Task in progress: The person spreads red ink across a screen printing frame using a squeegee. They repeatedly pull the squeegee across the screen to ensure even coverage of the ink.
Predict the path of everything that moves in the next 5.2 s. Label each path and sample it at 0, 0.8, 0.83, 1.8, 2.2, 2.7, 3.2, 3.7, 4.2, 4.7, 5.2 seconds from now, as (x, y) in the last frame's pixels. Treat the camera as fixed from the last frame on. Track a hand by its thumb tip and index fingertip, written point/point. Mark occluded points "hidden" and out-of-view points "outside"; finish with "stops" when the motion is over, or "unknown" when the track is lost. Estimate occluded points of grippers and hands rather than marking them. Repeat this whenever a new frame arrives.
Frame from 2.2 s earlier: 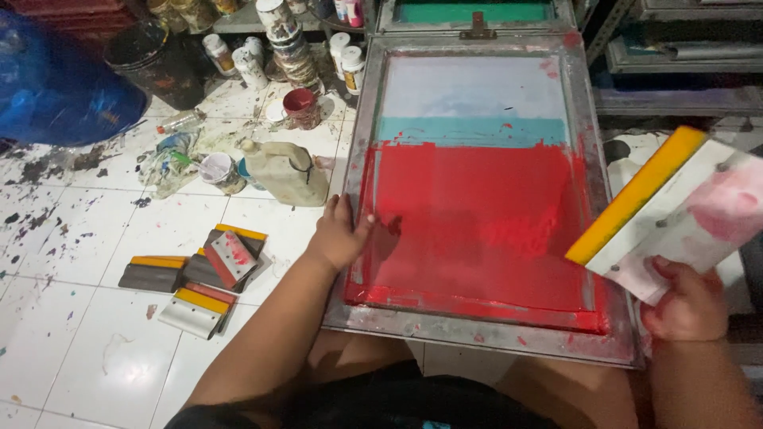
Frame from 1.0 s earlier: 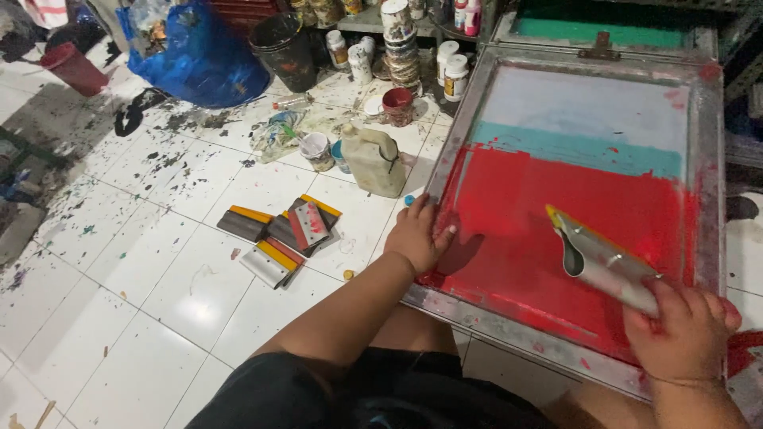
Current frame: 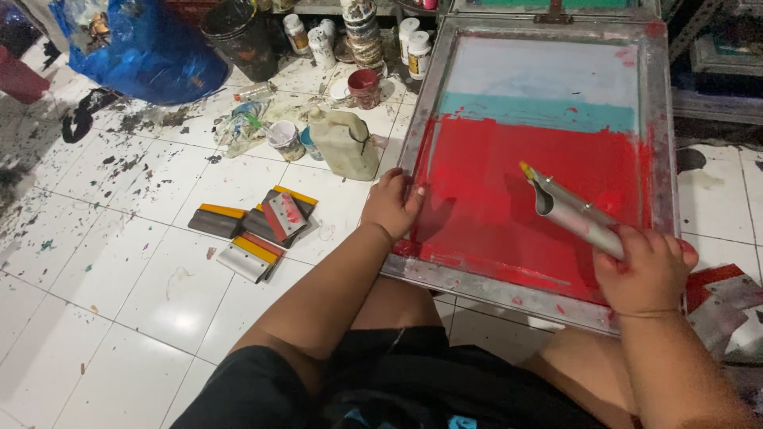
metal squeegee with yellow blade: (578, 214) (527, 197) (522, 197) (491, 126) (495, 120) (491, 119) (487, 137) (486, 172) (485, 223) (482, 246) (485, 244)
left hand: (420, 189)/(409, 181) (461, 215)/(466, 156) (462, 219)/(471, 161) (452, 133)/(456, 131) (458, 125)/(459, 116) (447, 116)/(457, 115) (446, 131)/(460, 130) (441, 174)/(452, 169) (435, 223)/(444, 218) (434, 249)/(442, 240) (436, 248)/(443, 238)
right hand: (606, 256)/(617, 230) (564, 232)/(568, 198) (556, 226)/(558, 194) unknown

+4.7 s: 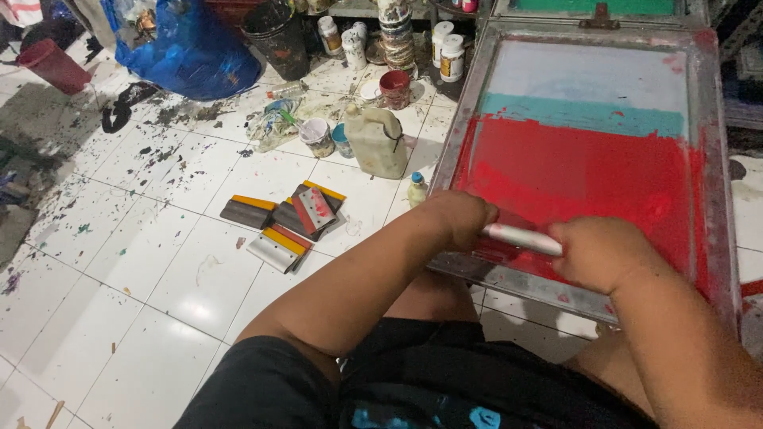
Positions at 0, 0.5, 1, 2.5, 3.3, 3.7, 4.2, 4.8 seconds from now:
metal squeegee with yellow blade: (523, 241) (528, 239) (549, 169) (507, 206) (529, 216) (737, 238) (760, 244) (753, 242)
left hand: (476, 242)/(483, 234) (479, 240)/(485, 231) (488, 159)/(509, 157) (454, 206)/(468, 198) (459, 214)/(460, 184) (448, 213)/(430, 190) (448, 210)/(422, 193) (453, 210)/(427, 194)
right hand: (560, 266)/(552, 251) (563, 266)/(562, 253) (578, 196)/(580, 165) (538, 226)/(541, 217) (571, 246)/(566, 230) (728, 268)/(736, 250) outside (738, 278)/(750, 253)

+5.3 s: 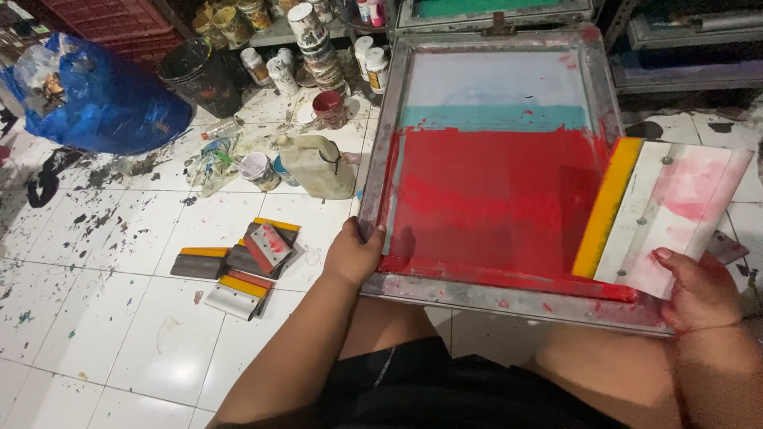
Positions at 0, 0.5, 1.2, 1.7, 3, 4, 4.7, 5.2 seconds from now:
metal squeegee with yellow blade: (659, 218) (647, 216) (645, 222) (645, 220) (436, 145) (449, 225) (441, 260) (486, 199)
left hand: (381, 227)/(368, 234) (377, 229)/(361, 231) (383, 230)/(371, 229) (385, 230)/(371, 224) (398, 157)/(407, 138) (399, 234)/(410, 218) (407, 279)/(410, 254) (385, 269)/(357, 241)
right hand: (653, 253)/(660, 226) (645, 250)/(650, 218) (647, 253)/(652, 229) (648, 249)/(653, 232) (466, 160)/(468, 145) (484, 239)/(476, 219) (482, 276)/(476, 256) (514, 231)/(524, 204)

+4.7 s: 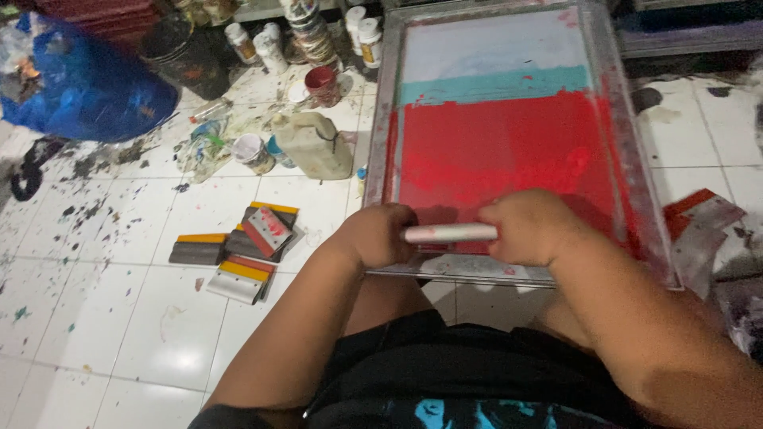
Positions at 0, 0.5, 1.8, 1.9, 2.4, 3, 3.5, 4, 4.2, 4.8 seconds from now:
metal squeegee with yellow blade: (451, 235) (495, 171) (506, 143) (511, 173) (530, 176) (536, 124) (545, 203) (557, 164) (546, 117) (537, 127)
screen printing frame with red ink: (498, 125) (498, 125) (491, 122) (492, 122) (493, 119) (491, 127) (493, 117) (489, 115) (488, 113) (485, 110)
left hand: (418, 255)/(419, 230) (391, 247)/(361, 221) (369, 217)/(364, 213) (370, 217)/(363, 214) (373, 219)/(364, 217) (376, 220)/(370, 224) stops
right hand: (493, 249)/(486, 230) (525, 203)/(534, 175) (531, 154)/(535, 149) (539, 185)/(542, 175) (561, 187)/(560, 173) (556, 137)/(552, 125) (577, 226)/(562, 201) (597, 182)/(575, 162) (580, 136)/(574, 119) (571, 143)/(561, 129)

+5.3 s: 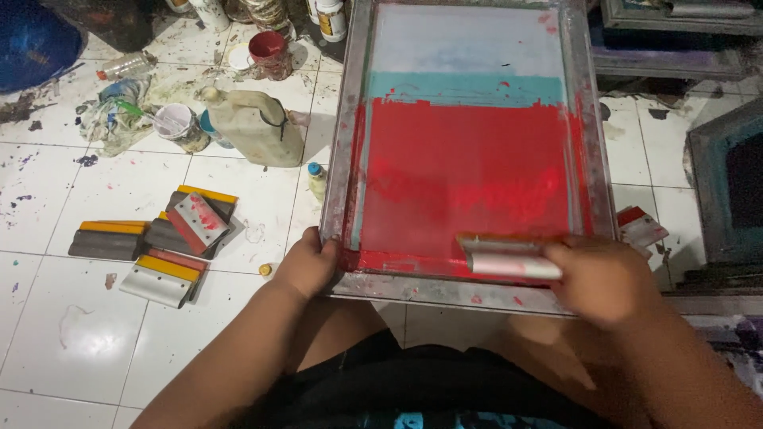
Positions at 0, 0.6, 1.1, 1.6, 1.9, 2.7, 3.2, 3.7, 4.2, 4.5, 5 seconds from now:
metal squeegee with yellow blade: (519, 256) (533, 164) (505, 121) (517, 239) (528, 256) (530, 122) (494, 139) (506, 251) (590, 218) (638, 265) (576, 225)
left hand: (332, 238)/(326, 246) (332, 239)/(326, 246) (329, 232)/(325, 244) (330, 231)/(327, 241) (331, 232)/(327, 242) (332, 237)/(321, 238) (335, 237)/(319, 233) (333, 245)/(315, 233) (329, 250)/(311, 236) (326, 251)/(316, 238) (332, 241)/(307, 216)
right hand: (564, 284)/(545, 256) (566, 188)/(565, 172) (538, 144)/(528, 126) (555, 255)/(542, 246) (577, 290)/(566, 265) (555, 144)/(550, 129) (525, 154)/(516, 148) (547, 269)/(538, 256) (598, 242)/(588, 213) (665, 275)/(635, 214) (584, 253)/(563, 226)

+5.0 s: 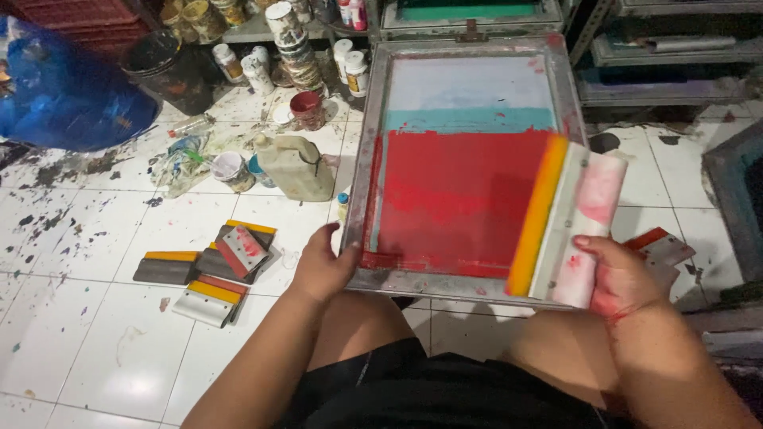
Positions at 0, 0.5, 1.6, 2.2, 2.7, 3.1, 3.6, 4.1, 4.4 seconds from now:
metal squeegee with yellow blade: (565, 222) (623, 225) (579, 240) (437, 161) (426, 149) (437, 183) (555, 183) (635, 193) (640, 211)
screen printing frame with red ink: (471, 157) (474, 150) (475, 149) (476, 146) (476, 146) (476, 146) (478, 150) (472, 154) (471, 198)
left hand: (355, 242)/(335, 226) (363, 231)/(346, 223) (364, 228)/(350, 214) (410, 174)/(414, 153) (398, 157)/(405, 148) (406, 192)/(413, 183) (363, 209)/(344, 197) (351, 231)/(342, 226) (351, 252)/(342, 249)
right hand: (573, 244)/(556, 225) (624, 245)/(605, 231) (600, 255)/(575, 239) (468, 177)/(455, 157) (453, 161)/(444, 145) (460, 194)/(452, 174) (577, 193)/(576, 195) (648, 219)/(649, 219) (652, 240)/(649, 229)

